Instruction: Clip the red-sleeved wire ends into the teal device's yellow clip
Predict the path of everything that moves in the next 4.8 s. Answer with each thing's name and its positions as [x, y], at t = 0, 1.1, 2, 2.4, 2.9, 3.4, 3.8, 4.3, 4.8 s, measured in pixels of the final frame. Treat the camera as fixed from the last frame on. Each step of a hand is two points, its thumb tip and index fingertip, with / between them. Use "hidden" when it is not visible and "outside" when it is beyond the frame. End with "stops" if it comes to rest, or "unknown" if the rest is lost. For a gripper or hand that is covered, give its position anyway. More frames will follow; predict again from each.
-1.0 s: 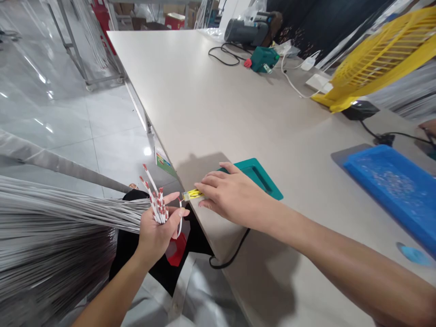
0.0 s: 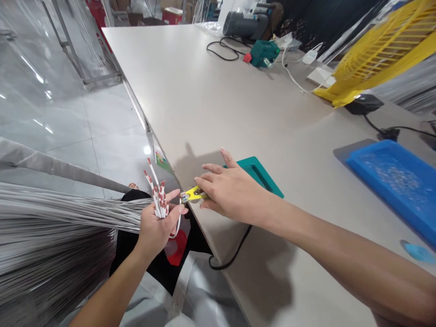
bundle of white wires with red-sleeved ends: [160, 203] [137, 232] [148, 226] [142, 224] [140, 229] [137, 232] [128, 233] [132, 229] [129, 225]
left hand: [183, 204]/[175, 189] [166, 235]/[168, 243] [171, 233]/[174, 237] [160, 223]/[165, 214] [163, 227]/[165, 234] [159, 230]/[160, 244] [157, 238]/[156, 252] [161, 233]/[162, 235] [156, 222]/[159, 229]
right hand: [202, 199]/[201, 187] [164, 236]/[163, 237] [165, 223]/[164, 231] [168, 222]/[163, 230] [168, 223]/[164, 234] [171, 229]/[161, 221] [160, 242]/[160, 243] [165, 224]/[161, 230] [175, 236]/[170, 233]

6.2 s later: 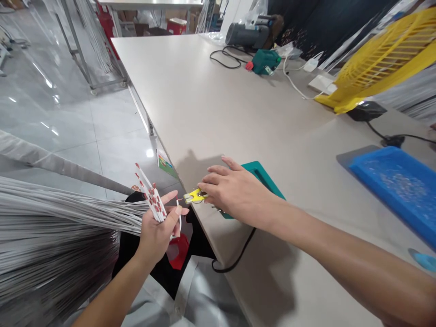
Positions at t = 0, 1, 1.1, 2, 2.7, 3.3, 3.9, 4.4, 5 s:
bundle of white wires with red-sleeved ends: [157, 206] [168, 206] [167, 207] [168, 203] [160, 209] [138, 225] [143, 222] [153, 223] [139, 219]
left hand: [179, 206]/[173, 191] [189, 205]/[181, 193] [188, 206]/[180, 194] [190, 203]/[184, 190] [181, 209]/[176, 197] [166, 226]/[169, 231] [165, 225]/[165, 216] [174, 226]/[177, 237] [163, 217]/[165, 216]
right hand: [205, 196]/[204, 193] [203, 203]/[200, 185] [203, 203]/[199, 184] [211, 193]/[212, 193] [203, 204]/[196, 177] [167, 227]/[164, 226] [162, 236]/[155, 236] [169, 215]/[173, 223] [172, 220]/[168, 224]

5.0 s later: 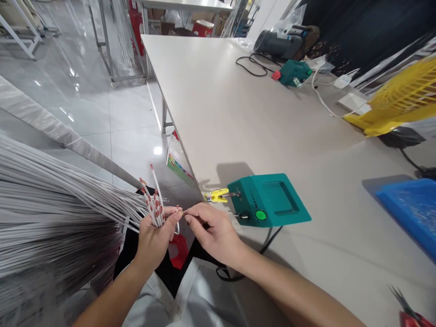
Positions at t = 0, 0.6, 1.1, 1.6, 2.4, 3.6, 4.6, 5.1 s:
bundle of white wires with red-sleeved ends: [156, 212] [161, 217] [164, 222] [158, 215] [156, 216] [151, 214] [162, 216] [156, 215]
left hand: [179, 214]/[181, 213] [183, 221]/[184, 225] [185, 229]/[183, 243] [183, 222]/[183, 231] [180, 220]/[180, 221] [179, 220]/[178, 219] [183, 225]/[183, 227] [182, 221]/[180, 221]
right hand: [190, 217]/[184, 221] [192, 215]/[188, 224] [191, 229]/[184, 232] [185, 220]/[184, 228] [197, 221]/[193, 222] [196, 220]/[192, 223] [188, 216]/[187, 222] [198, 216]/[193, 219]

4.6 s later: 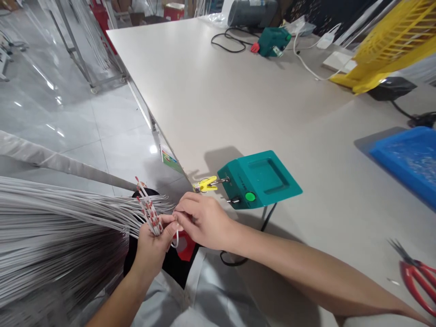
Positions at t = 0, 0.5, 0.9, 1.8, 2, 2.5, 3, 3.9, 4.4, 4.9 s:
bundle of white wires with red-sleeved ends: [153, 218] [146, 218] [152, 219] [156, 220] [157, 219] [151, 218] [152, 218] [156, 220] [160, 198] [161, 197]
yellow clip: [208, 184] [208, 184] [208, 184] [208, 184] [208, 184] [208, 184] [208, 184] [208, 184] [205, 186] [195, 191]
left hand: [176, 223]/[177, 224] [173, 219]/[172, 219] [177, 223]/[178, 224] [183, 228]/[181, 228] [183, 227]/[182, 226] [176, 220]/[175, 221] [177, 221]/[175, 223] [179, 222]/[178, 207] [187, 200]/[181, 185] [186, 199]/[179, 183]
right hand: [177, 213]/[178, 219] [187, 211]/[184, 215] [181, 219]/[179, 221] [182, 217]/[180, 220] [182, 211]/[178, 215] [182, 215]/[182, 220] [178, 212]/[177, 218] [190, 218]/[194, 221] [221, 181]/[211, 179] [211, 184]/[208, 194]

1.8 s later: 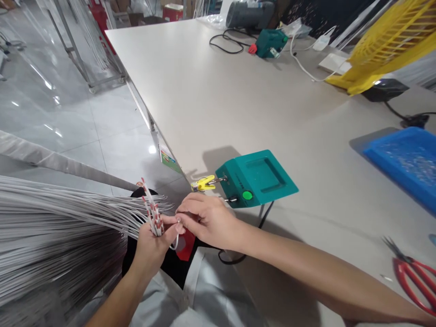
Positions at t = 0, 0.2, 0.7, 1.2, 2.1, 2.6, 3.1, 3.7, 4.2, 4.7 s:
bundle of white wires with red-sleeved ends: [155, 219] [156, 218] [149, 217] [150, 217] [154, 219] [159, 198] [159, 197] [163, 199] [145, 208] [139, 222]
yellow clip: [206, 183] [206, 183] [206, 183] [206, 183] [206, 183] [203, 185] [193, 190] stops
left hand: [182, 227]/[180, 227] [181, 226]/[181, 225] [174, 219]/[173, 220] [175, 220]/[173, 222] [178, 221]/[176, 206] [185, 199]/[180, 184] [184, 198]/[178, 182] [186, 202]/[180, 186] [171, 209]/[167, 208] [168, 225]/[169, 227]
right hand: [180, 216]/[178, 219] [181, 210]/[176, 214] [180, 214]/[180, 219] [176, 211]/[176, 217] [188, 217]/[193, 220] [219, 180]/[209, 179] [209, 183]/[206, 194] [201, 199]/[190, 172] [193, 218]/[180, 200] [165, 225]/[166, 225]

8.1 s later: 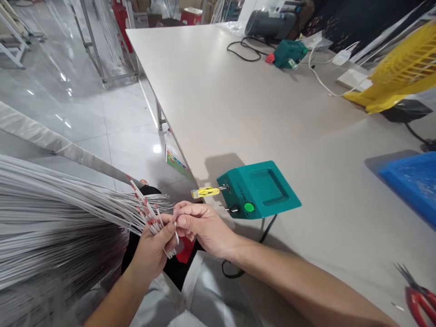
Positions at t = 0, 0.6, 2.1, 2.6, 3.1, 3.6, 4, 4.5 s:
bundle of white wires with red-sleeved ends: [153, 221] [154, 224] [169, 196] [174, 197] [163, 203] [157, 212] [152, 209] [160, 214]
left hand: [175, 219]/[177, 227] [175, 223]/[179, 229] [190, 197]/[184, 185] [194, 200]/[188, 187] [183, 204]/[178, 193] [182, 219]/[181, 225] [175, 214]/[178, 213] [181, 217]/[187, 227]
right hand: [177, 219]/[176, 225] [180, 223]/[182, 223] [216, 195]/[216, 192] [214, 196]/[213, 189] [205, 206]/[204, 182] [185, 221]/[180, 219] [195, 254]/[196, 258] [186, 211]/[190, 226]

